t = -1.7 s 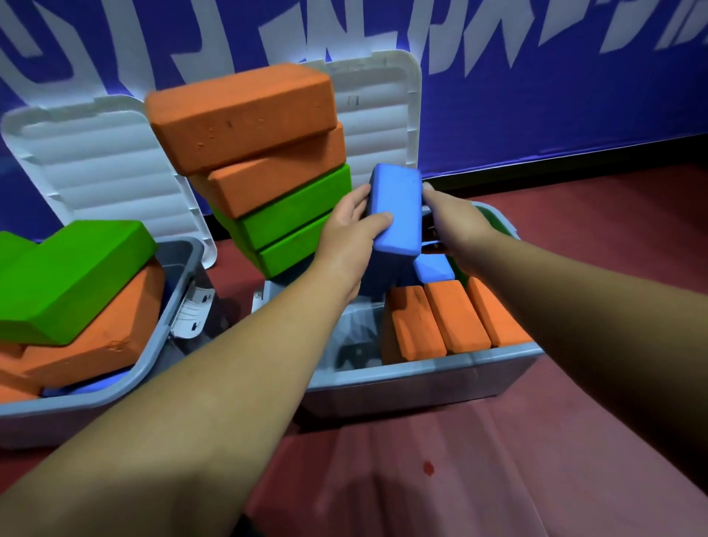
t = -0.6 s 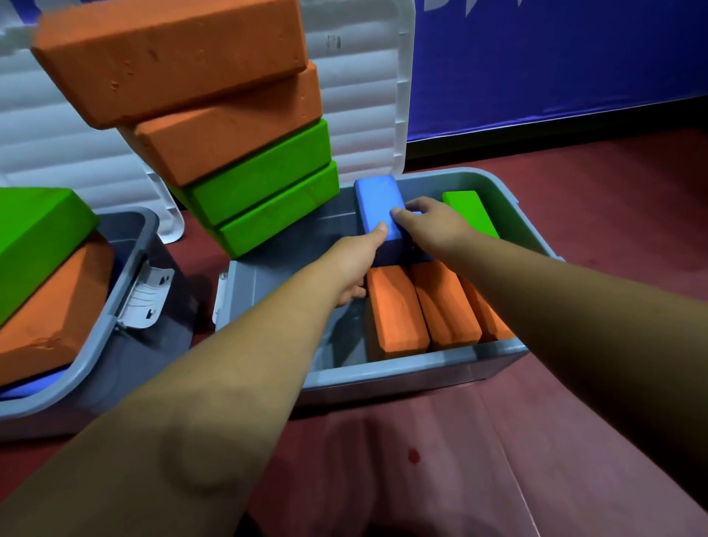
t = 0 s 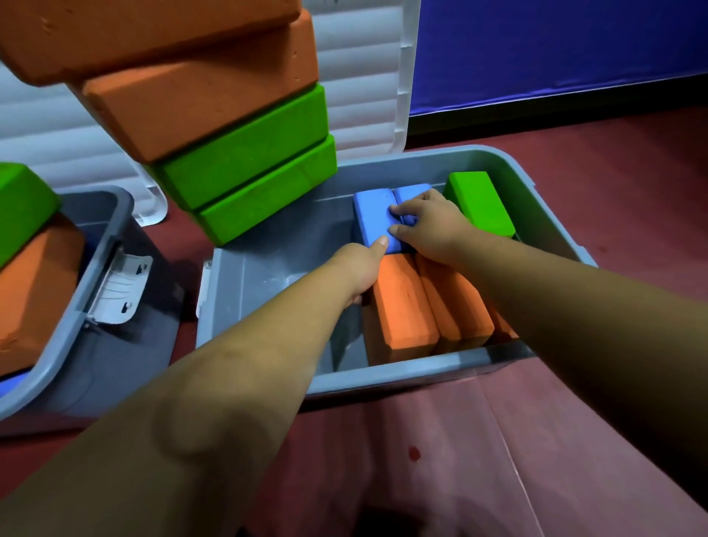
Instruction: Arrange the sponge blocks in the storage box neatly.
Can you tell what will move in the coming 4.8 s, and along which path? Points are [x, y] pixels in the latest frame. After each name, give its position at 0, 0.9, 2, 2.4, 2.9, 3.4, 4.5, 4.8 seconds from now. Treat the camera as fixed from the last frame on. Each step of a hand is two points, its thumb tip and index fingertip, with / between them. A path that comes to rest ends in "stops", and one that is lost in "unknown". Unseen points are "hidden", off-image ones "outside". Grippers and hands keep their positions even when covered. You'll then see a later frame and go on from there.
orange sponge block: [144, 28] [144, 28] outside outside [445, 53] [474, 81] [475, 147] [491, 244]
orange sponge block: [205, 89] [205, 89] [226, 97] [246, 97] [434, 155] [449, 172] [455, 223] [507, 171]
green sponge block: [243, 147] [243, 147] [243, 147] [243, 147] [243, 147] [243, 147] [308, 200] [320, 194]
green sponge block: [269, 193] [269, 193] [269, 193] [269, 193] [269, 193] [269, 193] [245, 181] [239, 177]
left hand: [387, 231]/[377, 269] [283, 198]/[308, 197] [58, 78]/[38, 36] [96, 98]/[43, 27] [378, 168]/[342, 89] [405, 205]/[381, 116] [346, 233]/[368, 185] [317, 228]/[335, 194]
right hand: [392, 226]/[394, 206] [352, 136]/[343, 150] outside outside [574, 46]/[566, 75] [615, 89]/[592, 117] [553, 131]/[572, 95] [408, 165]/[402, 146]

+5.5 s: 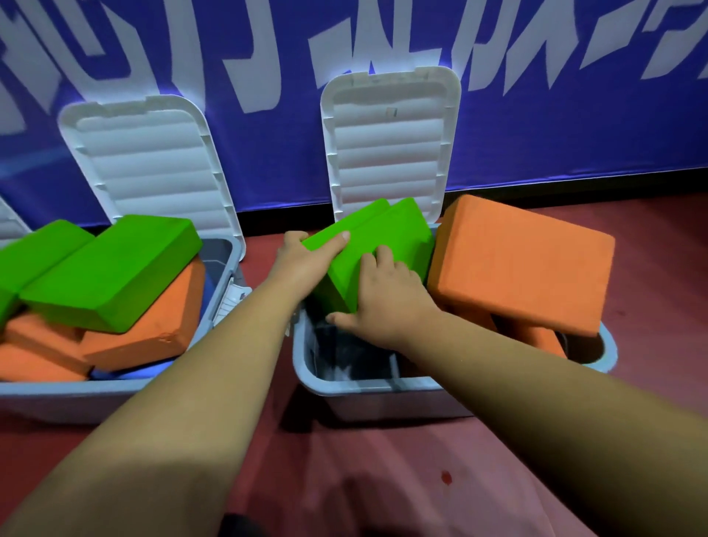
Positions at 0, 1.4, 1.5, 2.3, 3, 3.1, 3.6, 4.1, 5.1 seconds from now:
green sponge block: [382, 249] [371, 225] [366, 228] [340, 266] [346, 266] [346, 266] [350, 261] [333, 275] [349, 279]
green sponge block: [337, 235] [345, 342] [348, 347] [345, 350] [347, 343] [348, 342] [347, 349] [351, 352] [351, 354]
left hand: [347, 231]/[315, 241] [374, 303]/[338, 290] [376, 311]/[345, 299] [354, 348]/[330, 332] [343, 337]/[331, 256] [343, 335]/[331, 256] [364, 323]/[335, 303] [373, 343]/[345, 347] [360, 351]/[343, 312]
right hand: [330, 319]/[369, 272] [366, 210]/[395, 178] [364, 212]/[391, 183] [337, 269]/[354, 247] [357, 264]/[357, 245] [357, 263]/[356, 245] [355, 262]/[369, 243] [348, 282]/[350, 266] [361, 304]/[358, 315]

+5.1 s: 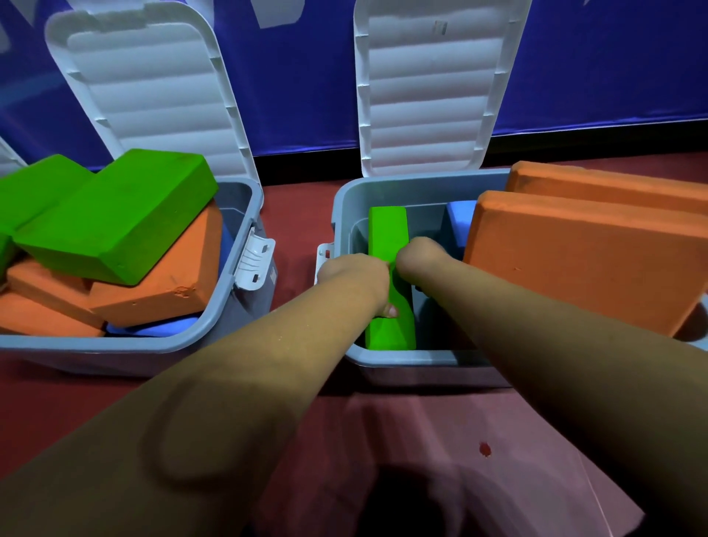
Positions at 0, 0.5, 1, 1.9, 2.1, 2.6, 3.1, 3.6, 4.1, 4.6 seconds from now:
orange sponge block: [586, 266] [586, 266] [578, 263] [450, 219] [460, 224] [446, 289] [448, 304] [441, 301] stops
orange sponge block: [608, 186] [608, 186] [546, 176] [541, 132] [541, 125] [512, 135] [467, 171] [429, 197] [432, 224] [430, 229]
left hand: [402, 316]/[380, 271] [448, 310]/[424, 254] [531, 273]/[493, 223] [485, 159]/[401, 143] [495, 160]/[406, 146] [509, 291]/[406, 230] [451, 336]/[419, 237] [432, 284]/[402, 234] [450, 288]/[418, 224] [444, 296]/[420, 227]
right hand: [403, 262]/[399, 275] [465, 164]/[429, 166] [603, 179]/[620, 162] [570, 102]/[622, 119] [559, 92]/[613, 115] [516, 120]/[573, 131] [457, 174]/[519, 168] [428, 247]/[469, 222] [465, 245]/[448, 233] [469, 268]/[441, 239]

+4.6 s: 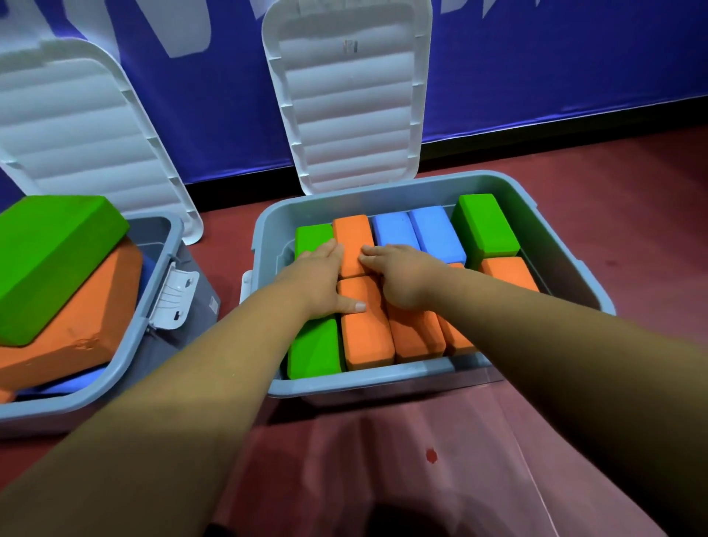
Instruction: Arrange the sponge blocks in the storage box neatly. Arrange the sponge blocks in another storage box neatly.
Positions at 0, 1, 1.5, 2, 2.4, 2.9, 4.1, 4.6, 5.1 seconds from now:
green sponge block: [50, 264] [50, 264] [50, 264] [50, 264] [50, 264] [50, 264] [50, 264] [17, 266] outside
left hand: [365, 311]/[341, 243] [310, 296]/[310, 298] outside outside outside outside outside outside outside
right hand: [387, 281]/[361, 254] [364, 301]/[357, 313] outside outside outside outside outside outside/[13, 256] outside

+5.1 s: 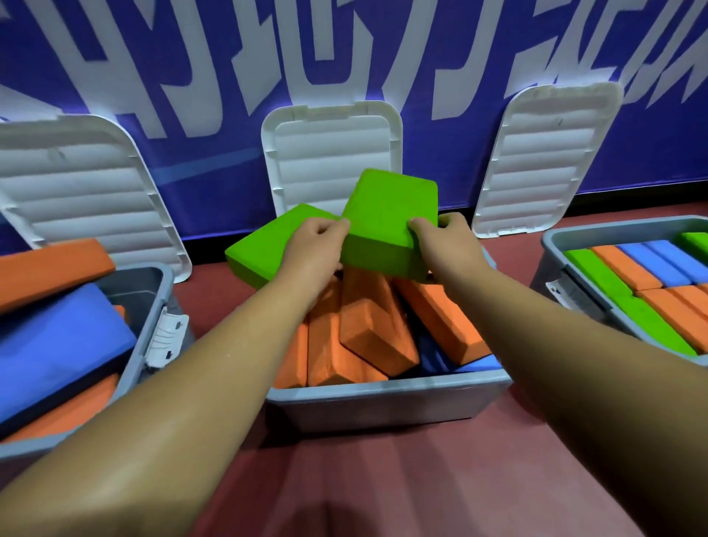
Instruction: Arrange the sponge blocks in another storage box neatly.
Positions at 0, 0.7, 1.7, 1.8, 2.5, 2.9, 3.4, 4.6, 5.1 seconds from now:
green sponge block: [389, 221] [288, 222] [291, 241] stops
orange sponge block: [374, 319] [374, 319] [382, 314] [382, 313] [335, 210] [293, 176] [282, 205] stops
orange sponge block: [445, 316] [445, 316] [445, 311] [451, 312] [428, 305] [428, 305] [428, 305] [442, 200] [319, 120]
left hand: [346, 219]/[347, 231] [250, 249]/[249, 263] [401, 310]/[355, 304] [394, 307]/[354, 304] [254, 161]/[243, 203] [228, 170]/[233, 178] [259, 253]/[269, 266] [427, 210]/[389, 202] [255, 104]/[223, 113]
right hand: [411, 216]/[425, 225] [333, 270]/[317, 268] [422, 283]/[420, 296] [422, 281]/[419, 295] [393, 199]/[396, 210] [349, 179]/[364, 177] [352, 233]/[348, 232] [470, 200]/[467, 219] [346, 136]/[348, 161]

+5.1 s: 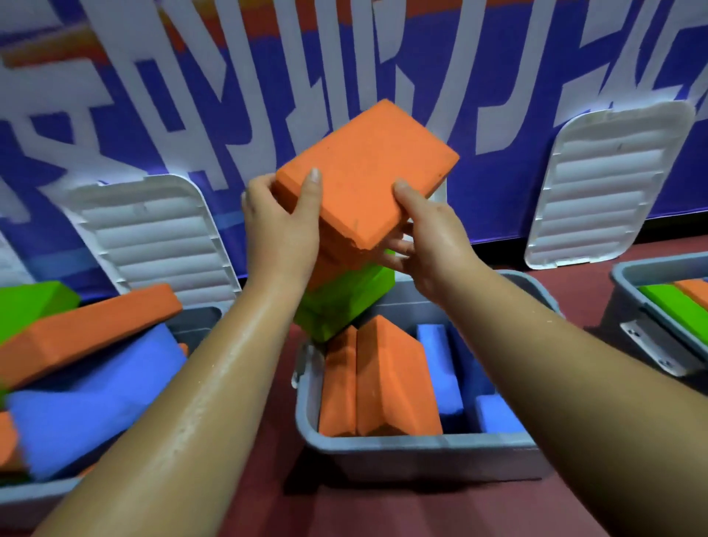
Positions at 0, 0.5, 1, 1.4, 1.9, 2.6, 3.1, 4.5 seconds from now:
orange sponge block: [367, 174] [327, 206] stops
blue sponge block: [498, 414] [498, 414] [498, 414] [498, 414] [528, 414] [550, 387] stops
blue sponge block: [468, 360] [468, 360] [468, 360] [468, 360] [468, 360] [468, 360] [468, 360] [484, 321]
left hand: [309, 168]/[281, 175] [263, 254]/[257, 268] [358, 366]/[348, 365] [441, 394]/[444, 384] [506, 422]/[474, 420] [487, 379]/[483, 382] [549, 391]/[502, 346] [587, 428]/[529, 382]
right hand: [393, 187]/[395, 208] [380, 248]/[371, 228] [447, 319]/[446, 328] [504, 369]/[515, 362] [546, 419]/[526, 394] [510, 367]/[539, 356] [508, 351]/[547, 354] [489, 326]/[515, 323]

